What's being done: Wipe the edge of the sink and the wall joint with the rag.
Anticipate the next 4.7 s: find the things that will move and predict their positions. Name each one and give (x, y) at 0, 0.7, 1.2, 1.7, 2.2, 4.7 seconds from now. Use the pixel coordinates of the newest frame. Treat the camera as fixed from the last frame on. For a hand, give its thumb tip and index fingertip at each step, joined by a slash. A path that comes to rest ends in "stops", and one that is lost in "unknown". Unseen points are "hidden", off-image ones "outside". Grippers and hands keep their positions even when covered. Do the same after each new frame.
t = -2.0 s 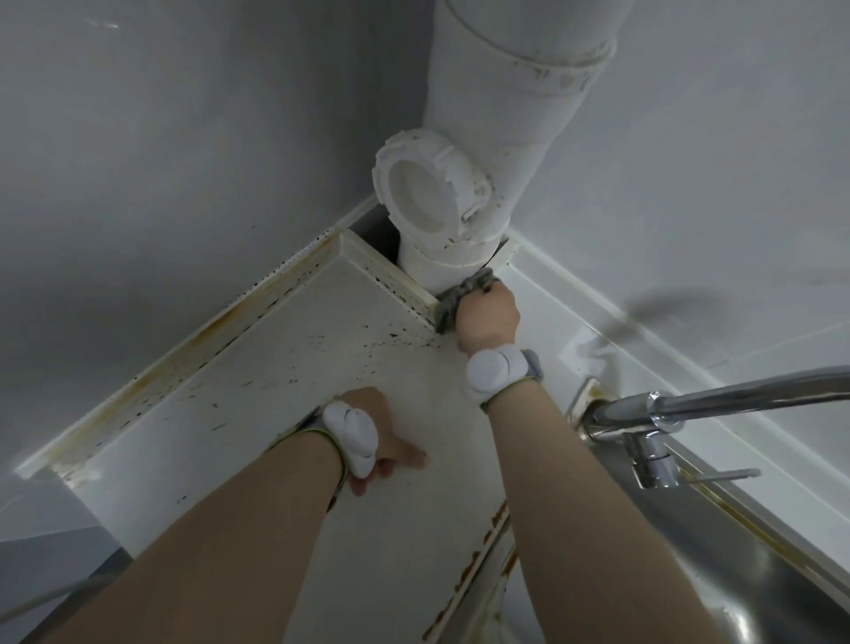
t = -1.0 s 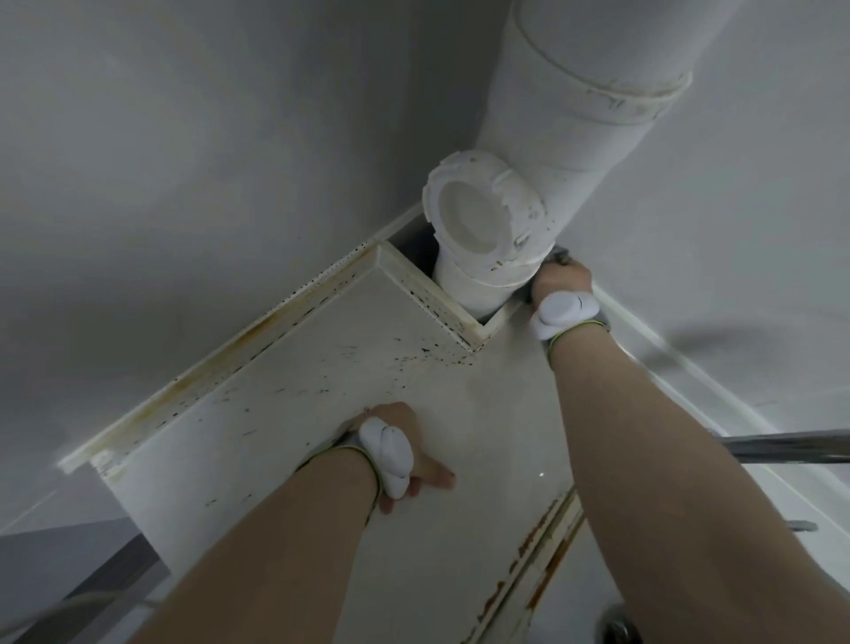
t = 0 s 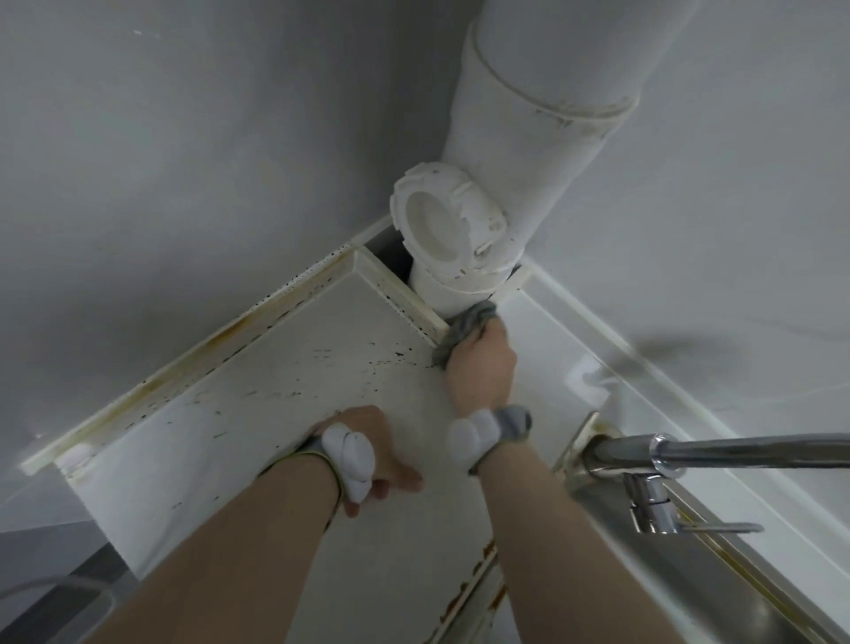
gray rag: (464, 327) (501, 291) (530, 272) (477, 316) (525, 306) (430, 385)
left hand: (423, 488)/(385, 490) (428, 485)/(382, 487) (434, 483)/(387, 489) (428, 484)/(383, 488) (422, 480)/(387, 474) (409, 463)/(392, 467)
right hand: (484, 329)/(478, 336) (515, 298)/(506, 299) (526, 280)/(522, 284) (494, 322)/(482, 325) (548, 299)/(543, 308) (422, 425)/(433, 385)

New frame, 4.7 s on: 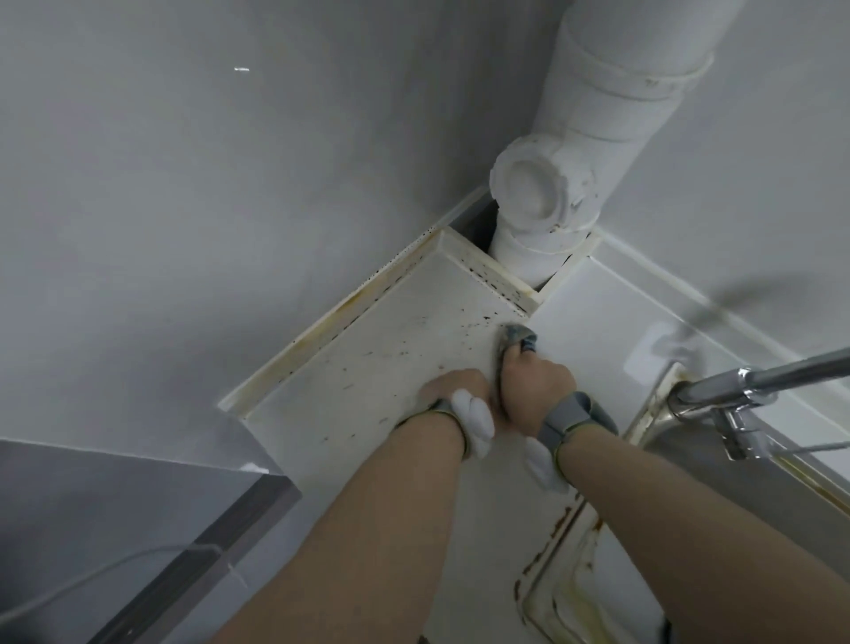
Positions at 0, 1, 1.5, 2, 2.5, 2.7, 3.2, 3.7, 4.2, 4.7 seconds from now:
gray rag: (514, 341) (478, 330) (461, 303) (456, 270) (512, 322) (502, 310) (481, 305) (493, 337) stops
left hand: (502, 408)/(488, 412) (500, 451)/(472, 472) (510, 454)/(475, 475) (510, 454)/(467, 465) (501, 450)/(477, 458) (503, 448)/(472, 458) (502, 448)/(473, 472) (436, 400)/(407, 433) (304, 385)/(297, 395) (470, 203)/(434, 204)
right hand: (510, 376)/(516, 343) (489, 360)/(484, 329) (472, 323)/(466, 293) (467, 310)/(461, 299) (509, 350)/(518, 332) (498, 342)/(507, 322) (475, 339)/(491, 307) (471, 375)/(501, 342) (473, 376)/(490, 360) (479, 368)/(502, 342)

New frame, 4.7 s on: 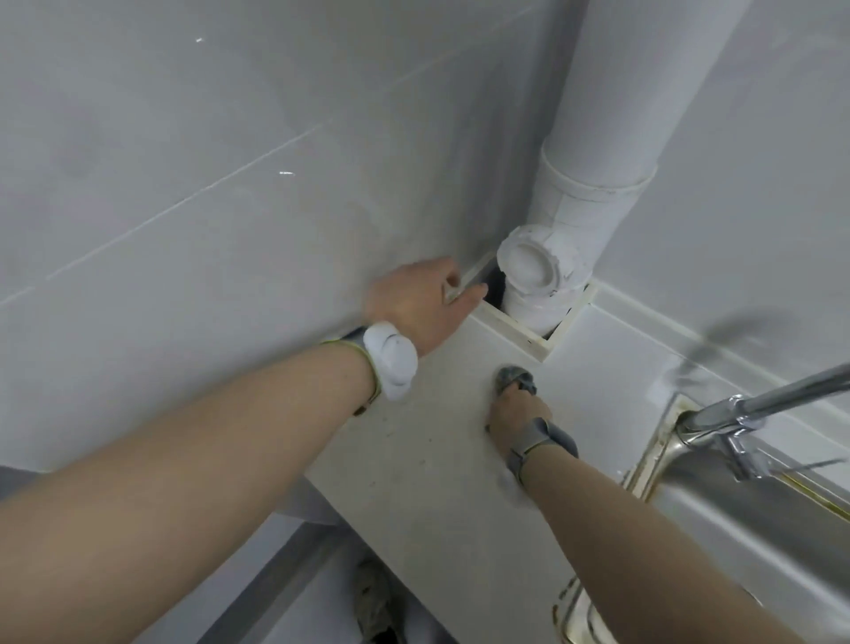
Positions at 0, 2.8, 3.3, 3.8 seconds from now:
gray rag: (514, 380) (520, 337) (552, 340) (501, 313)
left hand: (484, 286)/(455, 285) (584, 242)/(565, 247) (582, 239)/(556, 242) (585, 245)/(550, 250)
right hand: (501, 410)/(520, 386) (533, 351)/(535, 337) (542, 328)/(552, 347) (505, 325)/(504, 325)

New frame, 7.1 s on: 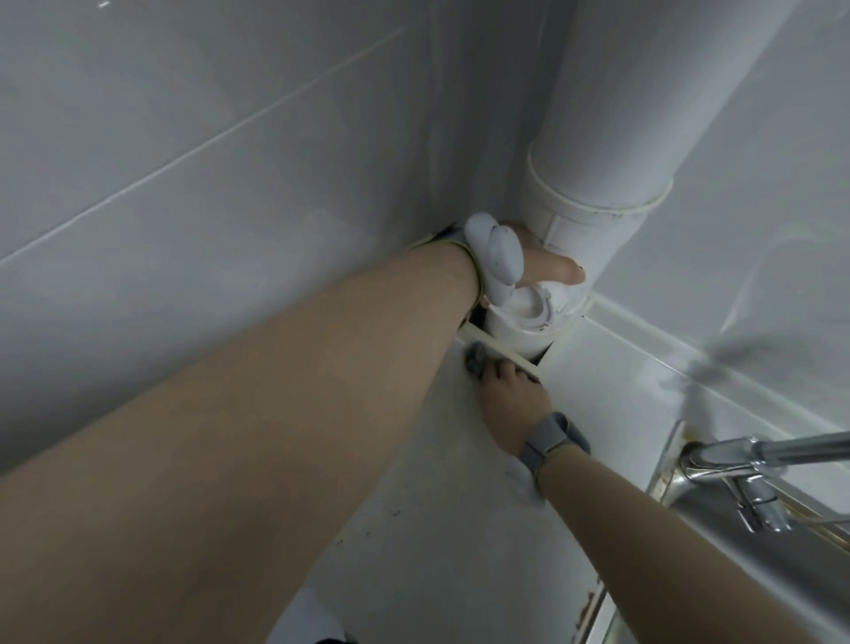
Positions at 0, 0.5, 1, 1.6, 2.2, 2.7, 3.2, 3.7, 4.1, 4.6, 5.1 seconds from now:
gray rag: (481, 359) (483, 355) (536, 397) (538, 392) (542, 381) (492, 331) (535, 361) (514, 343) (525, 361) (495, 370) (432, 311)
left hand: (587, 274)/(541, 272) (587, 268)/(548, 261) (587, 270)/(547, 267) (588, 268)/(549, 267) (588, 272)/(544, 265) (586, 265)/(552, 259) (586, 272)/(547, 262) (584, 267)/(552, 255) (588, 263)/(552, 243) (455, 326)/(425, 368) (374, 419)/(366, 415)
right hand: (495, 392)/(493, 369) (474, 388)/(472, 366) (542, 413)/(539, 406) (547, 393)/(539, 405) (545, 390)/(542, 388) (465, 348)/(476, 315) (540, 414)/(538, 393) (502, 369)/(502, 369) (524, 390)/(512, 348) (489, 403)/(499, 370) (439, 310)/(440, 301)

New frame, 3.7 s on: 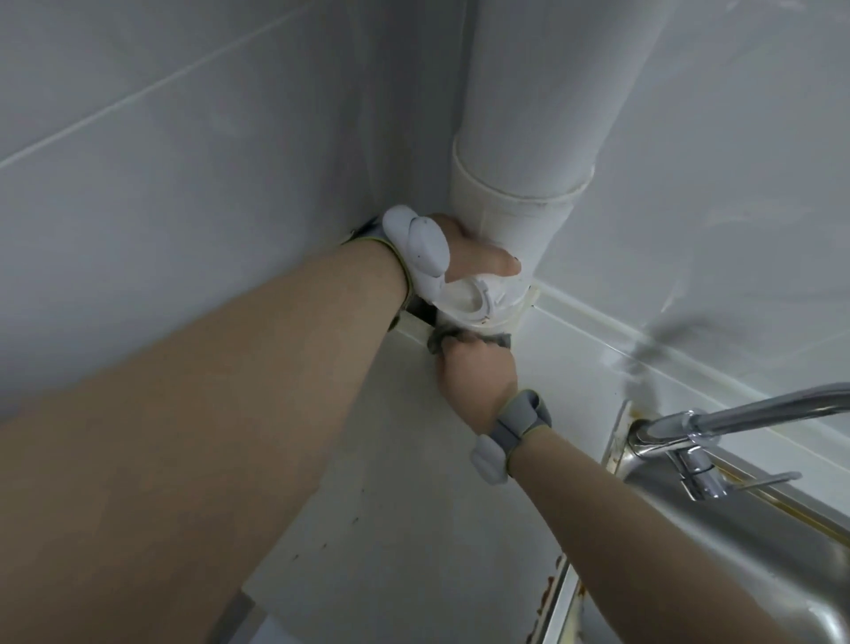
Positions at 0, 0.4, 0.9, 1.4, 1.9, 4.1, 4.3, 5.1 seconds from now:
gray rag: (465, 339) (476, 356) (449, 366) (381, 311) (375, 322) (335, 376) (379, 389) (284, 570)
left hand: (520, 259)/(491, 248) (524, 255)/(491, 236) (394, 326)/(366, 371) (319, 428)/(313, 424) (324, 446)/(321, 454) unknown
right hand: (454, 365)/(455, 365) (477, 385)/(463, 343) (444, 400)/(453, 366) (388, 309)/(390, 300) (383, 323)/(388, 320) (332, 388)/(337, 381) (385, 393)/(386, 391) (289, 569)/(306, 534)

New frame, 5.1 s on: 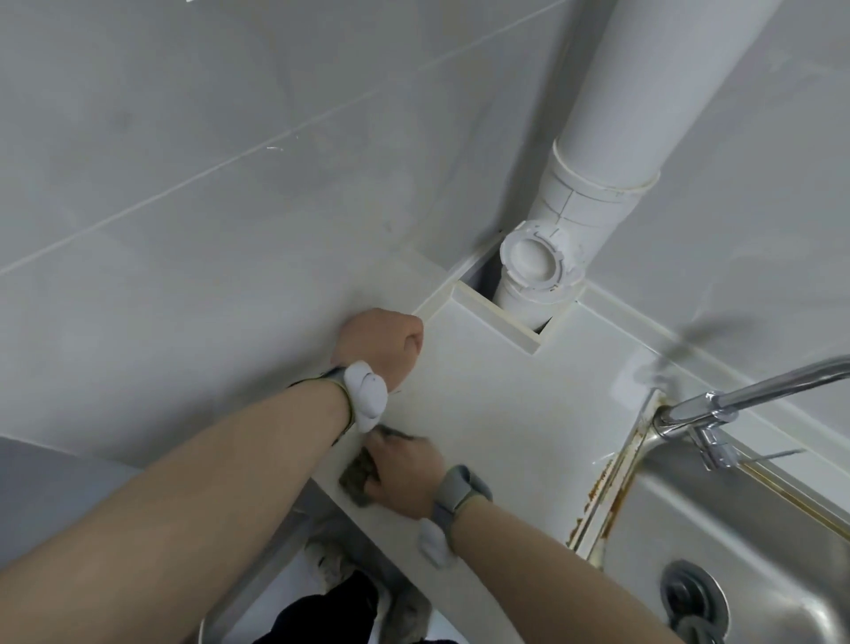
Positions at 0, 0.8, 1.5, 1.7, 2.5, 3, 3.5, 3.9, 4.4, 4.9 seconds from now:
gray rag: (360, 473) (387, 414) (429, 392) (454, 359) (424, 310) (373, 355) (391, 352) (426, 323) (436, 327) (398, 354)
left hand: (402, 336)/(414, 352) (404, 329)/(385, 356) (415, 382)/(399, 389) (428, 427)/(437, 410) (441, 466)/(448, 422) (439, 471)/(424, 443) (447, 470)/(444, 433) (450, 467)/(447, 423) (451, 464)/(448, 421) (451, 470)/(429, 445)
right hand: (365, 471)/(378, 449) (375, 432)/(375, 425) (422, 405)/(418, 402) (477, 338)/(475, 345) (424, 307)/(432, 319) (374, 351)/(390, 359) (397, 334)/(413, 349) (429, 322)/(440, 320) (429, 338)/(444, 329) (400, 373)/(406, 364)

